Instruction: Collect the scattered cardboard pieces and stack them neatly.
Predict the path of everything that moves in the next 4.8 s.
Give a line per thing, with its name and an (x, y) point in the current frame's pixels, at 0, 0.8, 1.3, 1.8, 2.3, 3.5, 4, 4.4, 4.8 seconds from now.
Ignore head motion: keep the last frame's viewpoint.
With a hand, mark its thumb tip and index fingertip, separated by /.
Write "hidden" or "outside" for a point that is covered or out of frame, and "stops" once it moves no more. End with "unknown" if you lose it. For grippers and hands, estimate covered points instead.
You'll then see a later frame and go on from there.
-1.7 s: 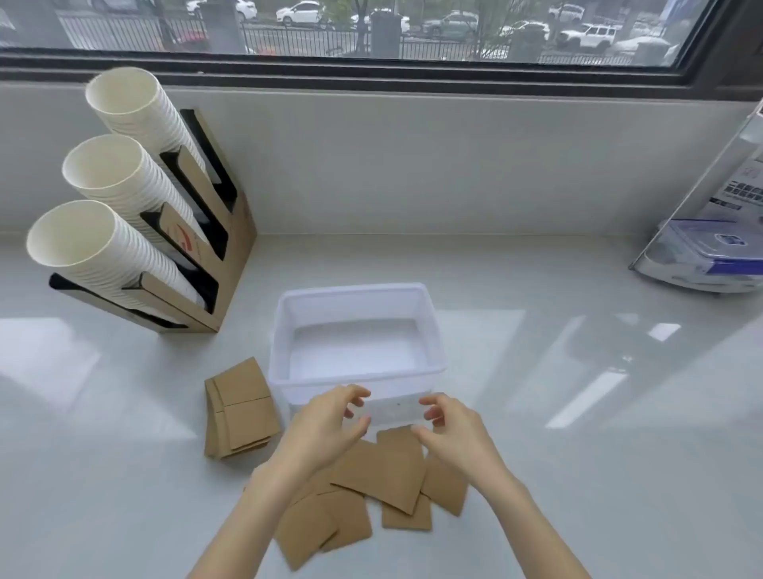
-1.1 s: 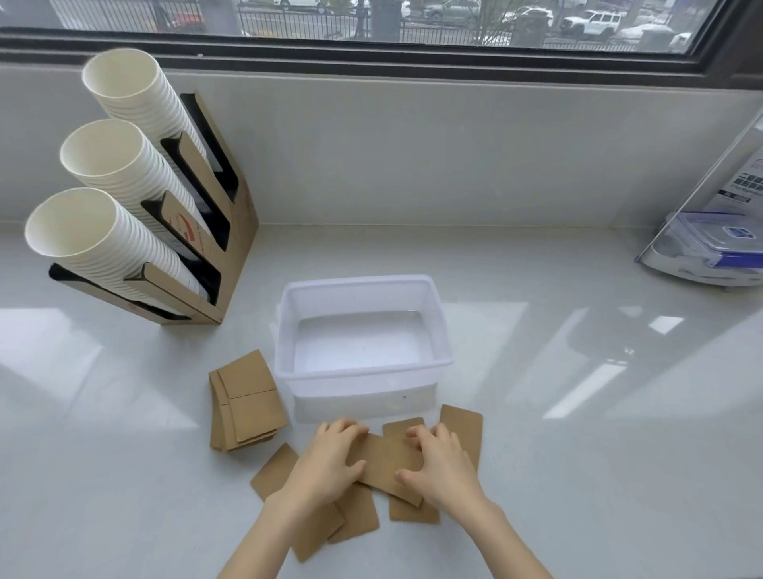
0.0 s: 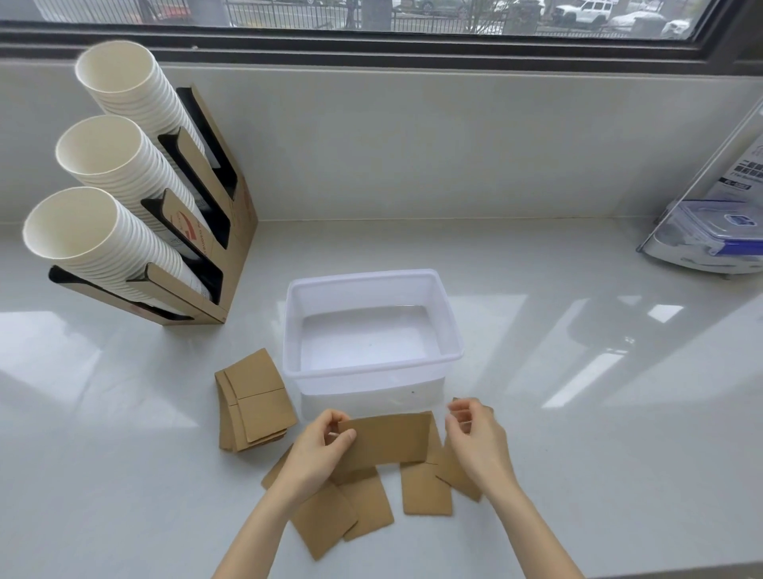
brown cardboard sleeve: (384, 439) (366, 439) hidden hidden hidden hidden hidden hidden hidden
brown cardboard sleeve: (457, 460) (444, 422) (352, 439) (343, 431) (341, 433) hidden hidden hidden hidden
brown cardboard sleeve: (426, 472) (426, 472) (426, 472) (417, 464) (427, 435) (328, 424) (306, 422) (310, 420) (319, 427)
brown cardboard sleeve: (364, 491) (364, 491) (364, 491) (364, 491) (364, 491) (364, 491) (351, 482) (372, 460) (415, 426)
left hand: (352, 426)/(353, 426) (336, 420)/(338, 414) (342, 423)/(349, 416) (326, 420)/(331, 414) (322, 422)/(323, 410) (300, 415)/(300, 396) (276, 415)/(272, 393) (279, 413)/(275, 390) (291, 417)/(290, 396)
right hand: (450, 415)/(455, 407) (432, 440)/(453, 386) (372, 461)/(347, 403) (397, 453)/(436, 421) (417, 448)/(444, 401) (367, 427)/(386, 386) (339, 471)/(369, 436) (380, 445)/(381, 418) (425, 404)/(414, 392)

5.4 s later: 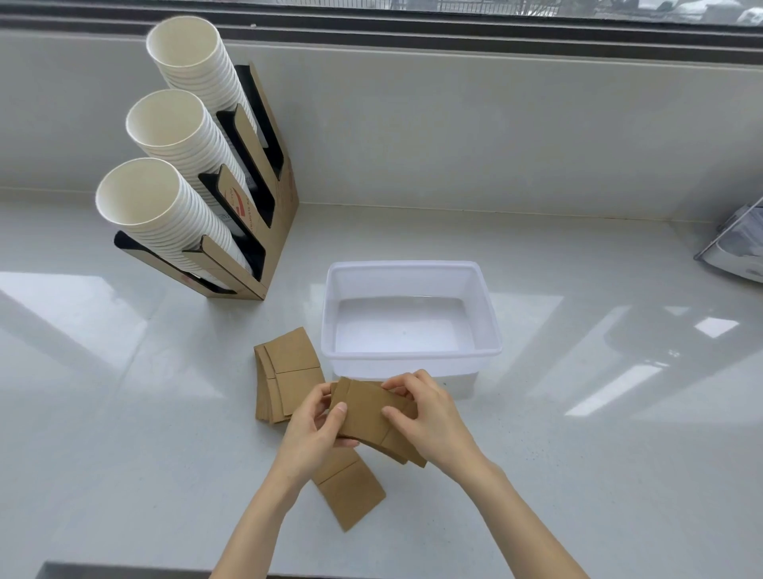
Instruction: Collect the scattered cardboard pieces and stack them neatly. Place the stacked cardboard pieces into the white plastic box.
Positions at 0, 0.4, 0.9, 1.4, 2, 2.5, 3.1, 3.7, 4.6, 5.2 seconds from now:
brown cardboard sleeve: (377, 417) (368, 416) (306, 400) (312, 399) (338, 395) hidden hidden hidden hidden hidden
brown cardboard sleeve: (340, 476) (340, 476) (333, 475) (350, 465) (394, 444) (386, 407) (400, 416) hidden hidden hidden
left hand: (346, 401)/(351, 386) (341, 398)/(342, 383) (264, 393)/(261, 379) (272, 390)/(270, 377) (298, 388)/(297, 373) (340, 391)/(354, 389) (367, 405)/(367, 391) (371, 442)/(360, 398) (370, 426)/(379, 418) (300, 362)/(297, 350)
right hand: (384, 402)/(379, 384) (382, 395)/(379, 381) (321, 486)/(352, 418) (362, 488)/(356, 429) (407, 468)/(383, 406) (397, 432)/(383, 372) (419, 417)/(433, 368) (432, 442)/(427, 390) (426, 430)/(420, 408) (357, 387)/(351, 375)

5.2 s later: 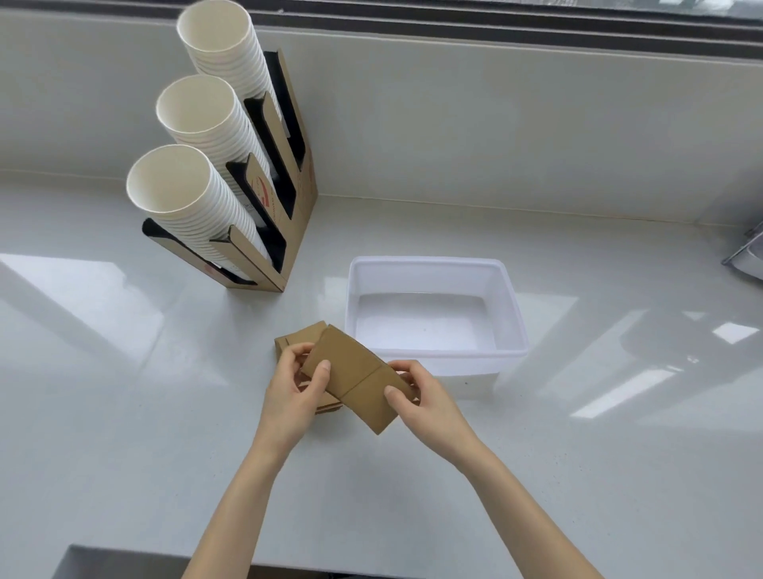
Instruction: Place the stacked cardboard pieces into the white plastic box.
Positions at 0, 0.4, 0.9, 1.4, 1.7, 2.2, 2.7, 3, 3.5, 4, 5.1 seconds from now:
stack of brown cardboard sleeves: (303, 362) (303, 362) (303, 362) (305, 360) (301, 361) (296, 366) (289, 380) (286, 381) (346, 390) (424, 418) (429, 397)
left hand: (326, 357)/(324, 345) (297, 330)/(293, 315) (293, 335)/(293, 321) (296, 338)/(278, 337) (299, 334)/(284, 327) (297, 346)/(289, 334) (282, 358)/(260, 345) (265, 362)/(262, 353) (319, 393)/(302, 358) (395, 450)/(379, 380) (412, 433)/(401, 365)
right hand: (384, 385)/(378, 372) (342, 370)/(340, 370) (330, 375)/(339, 366) (321, 378)/(320, 359) (319, 386)/(316, 358) (318, 393)/(313, 362) (316, 400)/(331, 369) (308, 403)/(321, 381) (369, 426)/(364, 389) (447, 450)/(449, 387) (457, 392)/(462, 370)

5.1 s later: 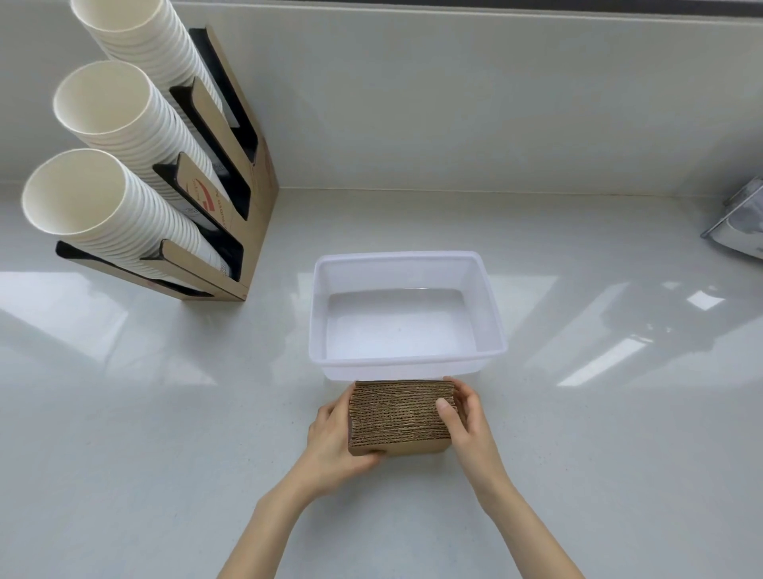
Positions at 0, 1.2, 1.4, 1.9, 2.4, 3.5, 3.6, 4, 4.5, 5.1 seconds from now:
stack of brown cardboard sleeves: (401, 417) (397, 419) (400, 420) (397, 383) (368, 365) (380, 346) (382, 324) (378, 294) (349, 317) (341, 318)
left hand: (387, 452)/(373, 376) (372, 453)/(360, 382) (375, 457)/(365, 386) (369, 392)/(357, 344) (364, 372)/(344, 332) (368, 330)/(365, 297) (357, 305)/(355, 282) (302, 304)/(299, 289) (311, 306)/(313, 297) (311, 307)/(310, 297)
right hand: (434, 401)/(439, 376) (420, 453)/(418, 385) (422, 458)/(423, 389) (411, 414)/(408, 368) (378, 396)/(381, 367) (380, 336)/(375, 327) (378, 317)/(379, 313) (378, 281)/(378, 293) (344, 304)/(351, 317) (335, 306)/(346, 308)

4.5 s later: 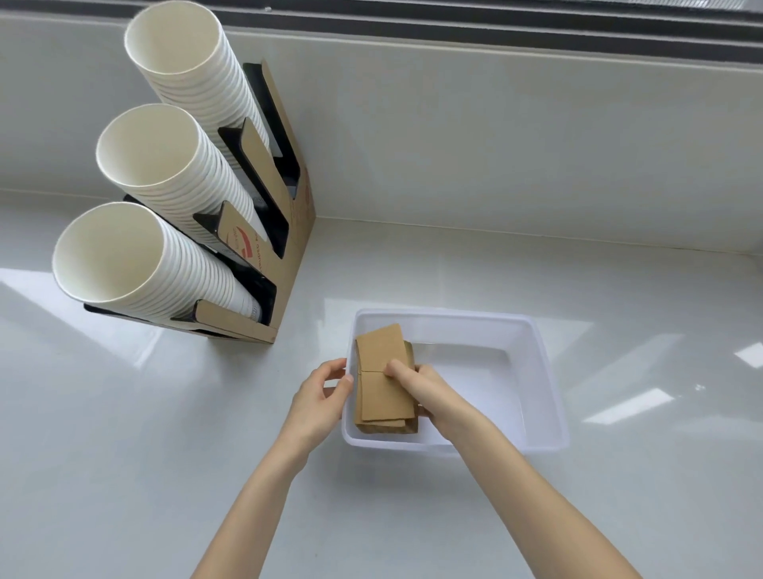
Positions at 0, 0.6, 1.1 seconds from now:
right hand: (381, 367)/(385, 375) (373, 369)/(381, 366) (365, 406)/(387, 368)

